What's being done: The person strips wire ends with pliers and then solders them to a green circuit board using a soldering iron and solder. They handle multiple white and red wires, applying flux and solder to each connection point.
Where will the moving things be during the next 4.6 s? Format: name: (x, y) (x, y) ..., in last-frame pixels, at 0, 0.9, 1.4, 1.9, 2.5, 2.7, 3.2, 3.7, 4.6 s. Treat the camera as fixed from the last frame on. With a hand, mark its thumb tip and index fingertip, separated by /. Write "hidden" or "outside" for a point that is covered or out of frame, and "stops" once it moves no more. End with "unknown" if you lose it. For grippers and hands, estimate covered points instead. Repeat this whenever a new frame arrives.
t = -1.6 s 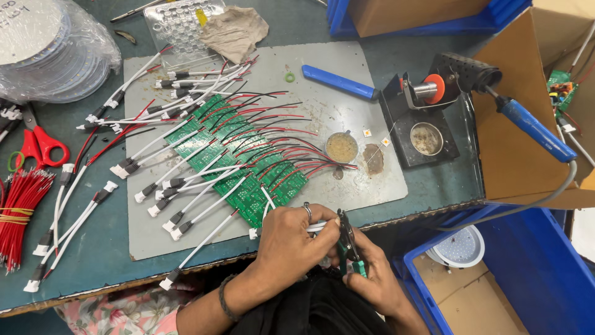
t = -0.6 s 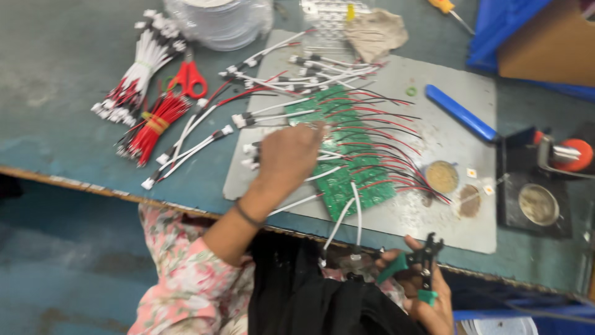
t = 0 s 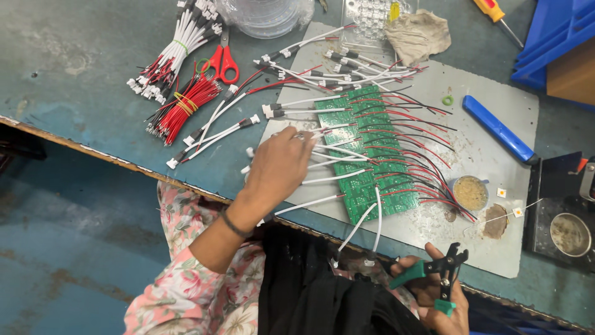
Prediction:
green-handled wire stripper: (445, 269) (433, 263) (435, 263) (434, 263) (433, 263) (438, 266) (440, 265) (443, 277) (462, 278)
pair of white connector cables: (260, 158) (239, 160) stops
pair of white connector cables: (209, 132) (212, 117) (200, 104) (207, 104) (226, 102) (235, 97) (227, 84) (211, 81) (377, 196)
left hand: (314, 140)/(309, 139) (233, 127)/(226, 118) (193, 59)/(191, 66) (210, 70)/(205, 73) (236, 94)/(228, 91) (239, 104)/(228, 102) (239, 85)/(229, 91) (250, 41)/(249, 47) (408, 202)/(410, 196)
right hand: (417, 299)/(430, 248) (410, 286)/(419, 248) (408, 305)/(419, 246) (409, 303)/(418, 244) (406, 302)/(417, 243) (410, 306)/(422, 247) (417, 310)/(424, 246) (423, 316)/(429, 255) (442, 318)/(445, 254)

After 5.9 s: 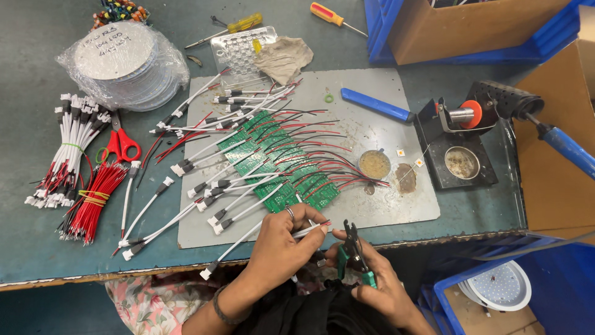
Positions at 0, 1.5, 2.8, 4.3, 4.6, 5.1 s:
green-handled wire stripper: (354, 251) (392, 246) (389, 246) (361, 259) stops
pair of white connector cables: (307, 231) (316, 227) (323, 227) (324, 234) stops
left hand: (322, 229)/(319, 226) (333, 227)/(332, 221) (340, 226)/(344, 221) (341, 235)/(343, 242) stops
right hand: (361, 295)/(338, 232) (381, 292)/(372, 225) (379, 294)/(369, 224) (369, 301)/(344, 244) stops

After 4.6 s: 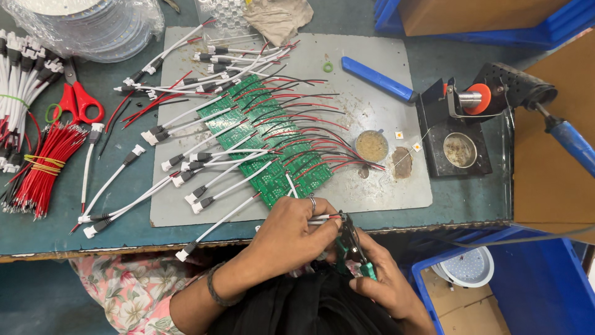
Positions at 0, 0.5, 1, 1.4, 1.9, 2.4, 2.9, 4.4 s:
green-handled wire stripper: (351, 244) (352, 245) (353, 246) (354, 245) (355, 245) (366, 241) (379, 239) (369, 234)
pair of white connector cables: (318, 220) (316, 220) (318, 221) (318, 221) (319, 221) (315, 216) (320, 207) (299, 206)
left hand: (339, 221)/(340, 227) (336, 223)/(335, 227) (337, 226)/(337, 229) (336, 224)/(338, 229) (335, 224)/(337, 225) (335, 216)/(336, 214) (325, 206)/(322, 200) (316, 201)/(319, 196)
right hand: (358, 288)/(335, 227) (359, 287)/(336, 227) (361, 289)/(334, 240) (363, 289)/(335, 237) (364, 287)/(336, 245) (374, 283)/(349, 219) (385, 285)/(361, 218) (373, 282)/(352, 215)

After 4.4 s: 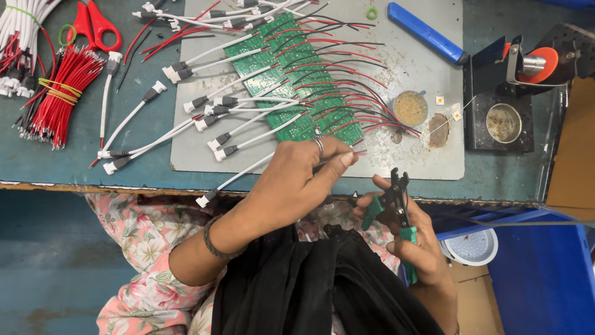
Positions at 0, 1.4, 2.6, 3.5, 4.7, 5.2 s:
green-handled wire stripper: (395, 202) (372, 201) (368, 197) (370, 199) (366, 199) (365, 197)
left hand: (348, 159)/(350, 155) (362, 174)/(362, 176) (364, 172)/(361, 177) (365, 172)/(362, 174) (356, 176)/(357, 179) (355, 176)/(355, 178)
right hand: (395, 251)/(377, 181) (372, 245)/(356, 177) (367, 241)/(352, 180) stops

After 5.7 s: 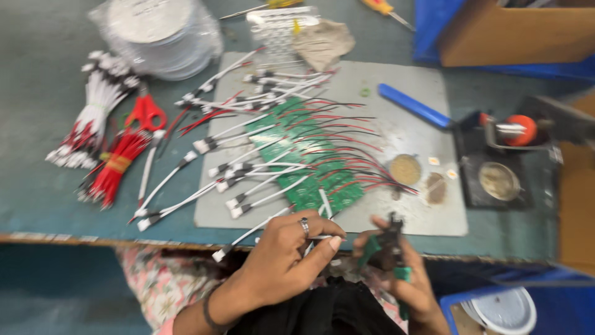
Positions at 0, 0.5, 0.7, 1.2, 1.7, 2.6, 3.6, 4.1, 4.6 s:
green-handled wire stripper: (390, 248) (430, 235) (426, 227) (418, 224) (423, 219) (419, 231) (416, 214) (395, 250) (382, 271)
pair of white connector cables: (318, 239) (87, 247) (120, 233) (175, 206) (187, 200) stops
pair of white connector cables: (156, 177) (156, 177) (156, 177) (156, 177) (156, 177) (157, 150) (318, 212) (359, 238) (357, 222)
left hand: (333, 241)/(337, 236) (141, 205)/(137, 195) (176, 200)/(174, 194) (176, 187)/(176, 177) (133, 180)/(130, 175) (138, 164)/(141, 168) (310, 180)/(300, 175) (361, 213)/(352, 202) (330, 198)/(347, 183)
right hand: (390, 286)/(376, 219) (400, 238)/(423, 208) (431, 208)/(401, 214) (386, 236)/(437, 208) (394, 233)/(442, 200) (381, 241)/(428, 205) (425, 267)/(397, 205) (420, 300)/(368, 236) (403, 306)/(353, 246)

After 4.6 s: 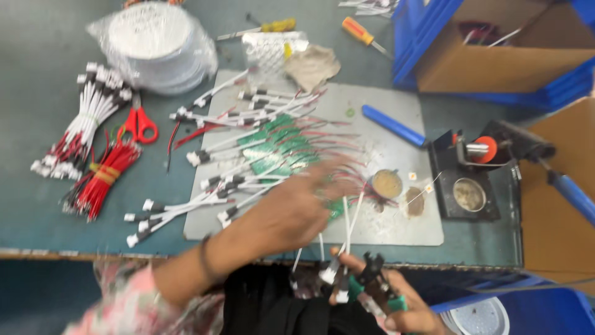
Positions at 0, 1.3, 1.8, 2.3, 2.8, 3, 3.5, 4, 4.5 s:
green-handled wire stripper: (374, 282) (377, 258) (382, 261) (370, 260) (368, 257) (368, 257) (368, 256) (370, 260) (372, 261)
pair of white connector cables: (349, 233) (318, 227) (334, 230) (336, 235) (335, 236) (336, 235) (338, 235) (347, 236) (357, 237)
left hand: (326, 210)/(343, 195) (340, 227)/(339, 224) (355, 228)/(356, 228) (356, 237)/(356, 234) (355, 237)/(356, 235) (355, 236)/(356, 236) (357, 235)/(358, 236) (366, 238)/(366, 242) (376, 240)/(372, 241)
right hand: (395, 317)/(344, 256) (393, 301)/(364, 231) (381, 288)/(372, 240) (359, 287)/(358, 241) (359, 285)/(357, 240) (360, 285)/(355, 240) (359, 285)/(356, 241) (361, 289)/(356, 245) (365, 289)/(356, 266)

